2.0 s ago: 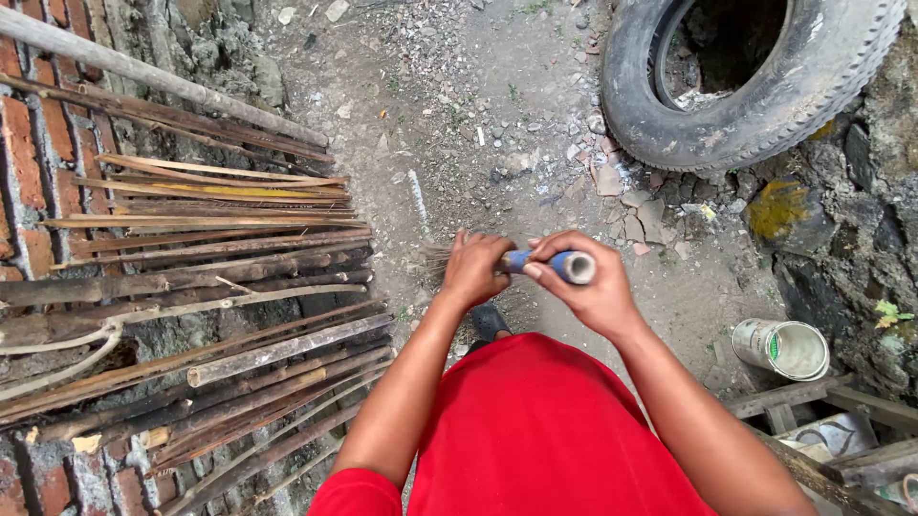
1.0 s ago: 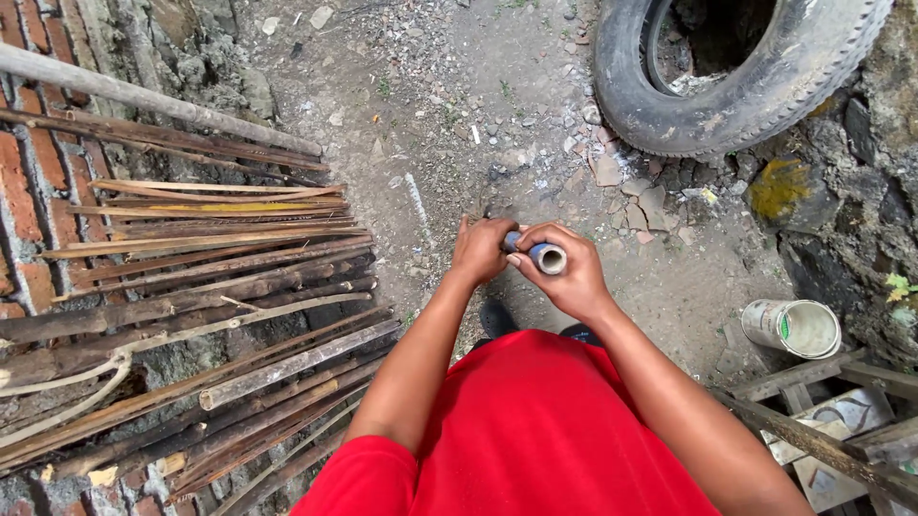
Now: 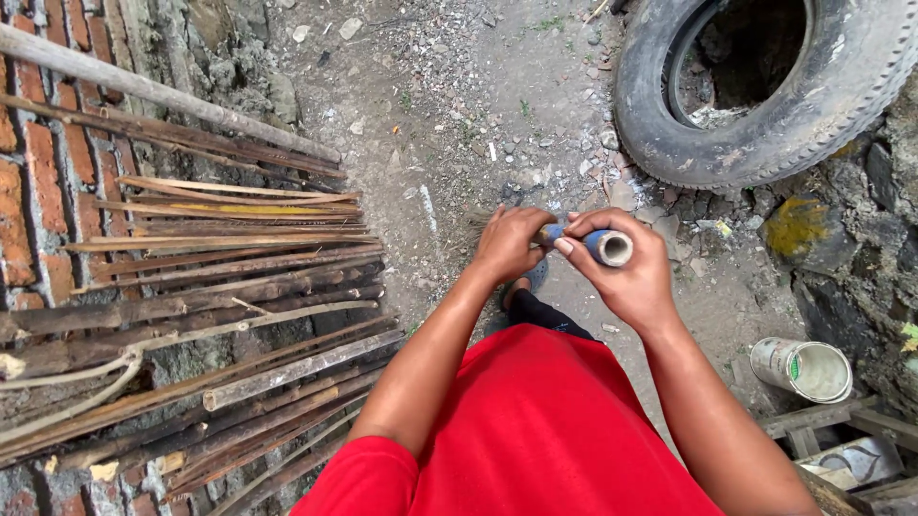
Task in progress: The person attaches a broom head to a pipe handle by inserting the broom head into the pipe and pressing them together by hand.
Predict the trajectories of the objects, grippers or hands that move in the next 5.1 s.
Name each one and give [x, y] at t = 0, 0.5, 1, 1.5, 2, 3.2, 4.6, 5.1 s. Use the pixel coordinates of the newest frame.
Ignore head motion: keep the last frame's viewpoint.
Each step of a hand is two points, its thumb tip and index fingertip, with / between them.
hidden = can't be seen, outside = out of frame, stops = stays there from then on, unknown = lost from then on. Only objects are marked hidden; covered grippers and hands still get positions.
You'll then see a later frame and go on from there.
stick broom with blue pipe handle: [551, 234] [581, 168] [499, 176] [514, 168] [588, 123] [508, 122] [477, 56] [483, 3]
left hand: [545, 250]/[553, 221] [575, 189]/[583, 167] [493, 199]/[499, 175] [506, 196]/[510, 175] [573, 152]/[591, 125] [499, 160]/[503, 137] [475, 97]/[483, 77] [486, 55]/[490, 30]
right hand: [561, 245]/[574, 233] [574, 174]/[589, 160] [504, 182]/[510, 166] [532, 157]/[538, 145] [589, 116]/[605, 102] [546, 88]/[551, 76] [479, 37]/[483, 22] outside

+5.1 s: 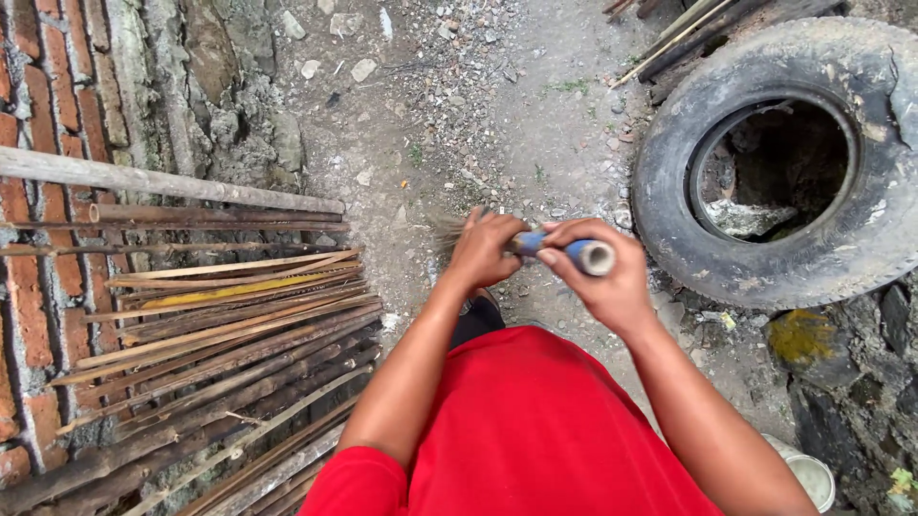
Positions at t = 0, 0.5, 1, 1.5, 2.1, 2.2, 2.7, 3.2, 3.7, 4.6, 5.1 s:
stick broom with blue pipe handle: [525, 244] [574, 210] [476, 224] [487, 200] [543, 156] [529, 156] [429, 165] [448, 149] [553, 107] [438, 79] [482, 45]
left hand: [519, 259]/[526, 233] [571, 226]/[584, 200] [473, 240]/[482, 215] [487, 221]/[491, 196] [544, 176]/[557, 156] [533, 178]/[542, 156] [432, 189]/[437, 168] [453, 176]/[461, 149] [545, 136]/[562, 111] [438, 113]/[441, 93] [478, 85]/[483, 60]
right hand: [542, 258]/[552, 244] [568, 223]/[586, 209] [482, 234]/[489, 221] [495, 201]/[503, 187] [524, 160]/[540, 145] [513, 162]/[526, 147] [428, 169]/[435, 155] [450, 149]/[455, 134] [545, 102]/[562, 87] [443, 65]/[446, 50] [516, 13]/outside

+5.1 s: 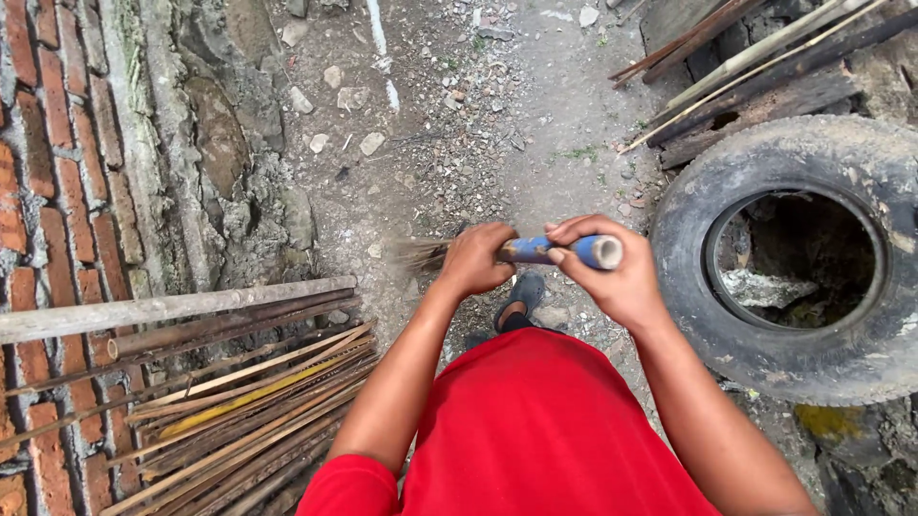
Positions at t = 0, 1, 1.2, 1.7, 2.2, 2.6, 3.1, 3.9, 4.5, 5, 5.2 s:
stick broom with blue pipe handle: [516, 251] [521, 214] [485, 223] [502, 209] [577, 169] [523, 172] [483, 188] [601, 112] [500, 99] [466, 84] [497, 60]
left hand: [508, 265]/[513, 239] [516, 228]/[525, 209] [481, 237]/[485, 220] [491, 229]/[500, 207] [573, 190]/[584, 170] [521, 190]/[528, 172] [470, 210]/[475, 193] [586, 140]/[602, 119] [493, 129]/[503, 109] [457, 120]/[462, 102] [487, 103]/[492, 83]
right hand: [558, 255]/[560, 243] [531, 228]/[538, 212] [500, 235]/[504, 218] [518, 214]/[522, 200] [576, 183]/[586, 169] [532, 180]/[537, 164] [506, 184]/[506, 171] [606, 110]/[622, 92] [511, 88]/[516, 74] [484, 58]/[488, 44] [522, 24]/[528, 10]

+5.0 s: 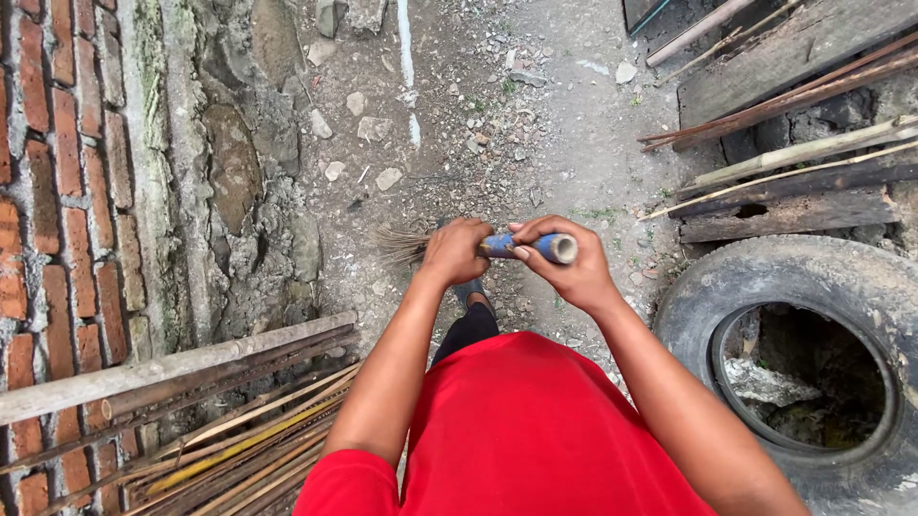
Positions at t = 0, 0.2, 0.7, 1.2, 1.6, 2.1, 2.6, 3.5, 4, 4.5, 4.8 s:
stick broom with blue pipe handle: [495, 247] [532, 241] [575, 216] [505, 205] [465, 204] [558, 176] [507, 171] [467, 156] [548, 131] [505, 112] [466, 103]
left hand: [480, 260]/[488, 241] [515, 257]/[522, 236] [572, 230]/[584, 210] [501, 220]/[510, 203] [456, 223]/[462, 204] [552, 199]/[572, 176] [508, 191]/[520, 174] [466, 185]/[481, 161] [543, 156]/[564, 140] [497, 139]/[513, 121] [456, 137]/[464, 114]
right hand: [519, 252]/[525, 241] [565, 245]/[573, 236] [567, 236]/[580, 225] [513, 221]/[520, 207] [482, 213]/[485, 200] [554, 179]/[565, 166] [497, 184]/[507, 169] [463, 156]/[472, 142] [530, 131]/[545, 121] [507, 108]/[514, 97] [482, 92]/[484, 81]

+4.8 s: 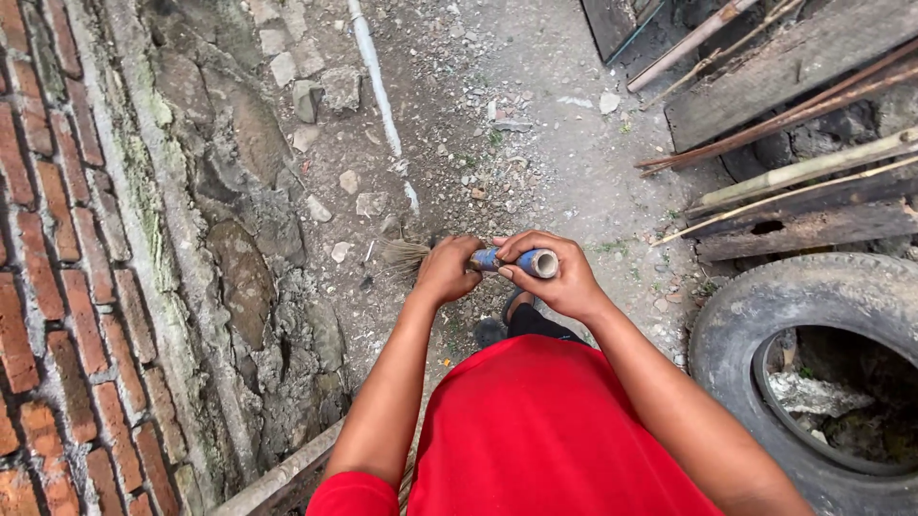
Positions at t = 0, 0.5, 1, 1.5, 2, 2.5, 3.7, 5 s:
stick broom with blue pipe handle: [485, 259] [553, 231] [586, 192] [502, 206] [497, 197] [579, 148] [512, 155] [483, 93]
left hand: [476, 275]/[479, 250] [554, 248]/[558, 222] [578, 207]/[591, 188] [495, 222]/[501, 200] [493, 217]/[498, 194] [574, 169]/[584, 146] [499, 182]/[498, 159] [484, 122]/[486, 103]
right hand: [506, 272]/[507, 263] [571, 236]/[583, 225] [579, 204]/[592, 192] [519, 211]/[523, 199] [512, 205]/[518, 191] [574, 162]/[586, 144] [547, 146]/[547, 131] [493, 85]/[497, 69]

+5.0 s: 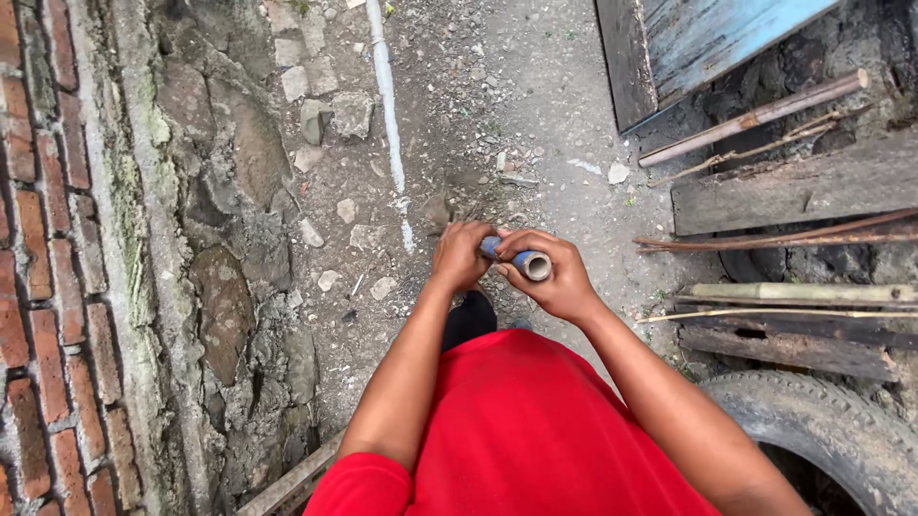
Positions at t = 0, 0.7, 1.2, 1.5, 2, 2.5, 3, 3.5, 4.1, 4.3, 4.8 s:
stick broom with blue pipe handle: [491, 247] [532, 225] [551, 179] [495, 169] [415, 160] [438, 134] [549, 77] [521, 68] [473, 59] [519, 15] [546, 13]
left hand: [488, 253]/[493, 236] [520, 243]/[527, 219] [555, 197]/[566, 175] [504, 191]/[505, 171] [409, 181]/[415, 165] [439, 158]/[446, 137] [543, 112]/[561, 93] [518, 99]/[528, 86] [470, 96]/[474, 75] [514, 59]/[522, 38] [542, 51]/[554, 33]
right hand: [500, 270]/[507, 258] [575, 229]/[583, 217] [536, 201]/[547, 187] [485, 183]/[491, 169] [429, 158]/[433, 145] [442, 130]/[447, 118] [546, 64]/[557, 49] [527, 54]/[533, 44] [492, 39]/[494, 26] outside [541, 1]/outside

